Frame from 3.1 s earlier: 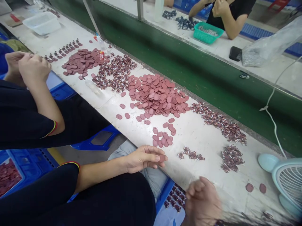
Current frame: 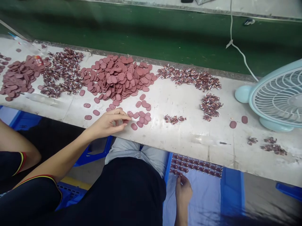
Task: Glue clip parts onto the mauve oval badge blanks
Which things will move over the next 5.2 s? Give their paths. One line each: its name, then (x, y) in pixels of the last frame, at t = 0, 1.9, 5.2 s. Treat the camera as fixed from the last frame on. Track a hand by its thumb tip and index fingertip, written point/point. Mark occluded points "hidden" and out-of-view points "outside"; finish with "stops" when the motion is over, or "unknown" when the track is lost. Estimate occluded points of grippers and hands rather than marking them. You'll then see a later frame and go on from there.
mauve oval badge blank: (134, 126) (132, 133) (150, 140)
left hand: (127, 124)/(133, 121) (131, 135)/(136, 130) (142, 139)/(152, 136)
right hand: (178, 174)/(180, 176) (200, 170)/(195, 173) unknown

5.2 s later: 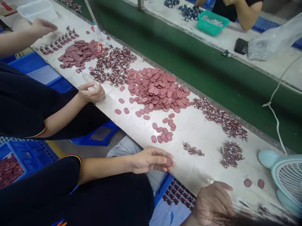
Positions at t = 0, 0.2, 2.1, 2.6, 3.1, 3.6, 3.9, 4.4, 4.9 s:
mauve oval badge blank: (168, 162) (165, 157) (175, 172) (174, 175) outside (174, 209) (174, 209) (175, 210) (171, 205)
small mauve and metal clip: hidden hidden hidden (178, 175) outside (174, 211) (174, 210) (175, 212) (171, 206)
left hand: (168, 161)/(173, 159) (165, 156)/(168, 155) (174, 172)/(170, 172) (172, 171)/(168, 168) (155, 142)/(155, 138) (156, 139)/(156, 132) (155, 137)/(155, 130) (153, 135)/(153, 129) (154, 136)/(156, 130)

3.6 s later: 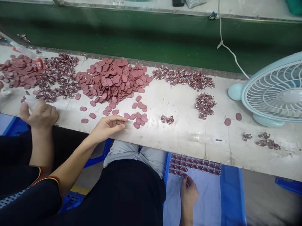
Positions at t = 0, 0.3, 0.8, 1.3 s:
right hand: (184, 175)/(186, 177) (184, 175)/(185, 176) (184, 175)/(187, 176) (178, 173)/(180, 175)

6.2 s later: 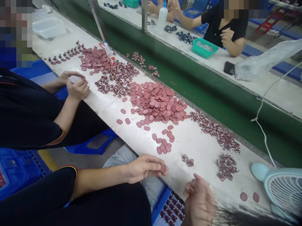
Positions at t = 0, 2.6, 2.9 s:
mauve oval badge blank: (163, 168) outside outside
left hand: (163, 167)/(165, 165) (167, 149)/(167, 147) (170, 154)/(175, 150)
right hand: (201, 178)/(202, 180) outside (177, 224)/outside

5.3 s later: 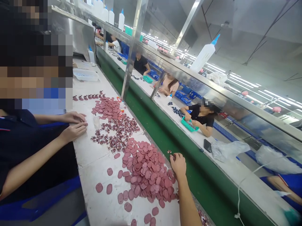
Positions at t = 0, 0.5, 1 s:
handful of mauve and metal clips: (173, 156) (182, 165) (183, 212)
right hand: (170, 156)/(173, 155) (178, 162)/(181, 164) (178, 202)/(179, 206)

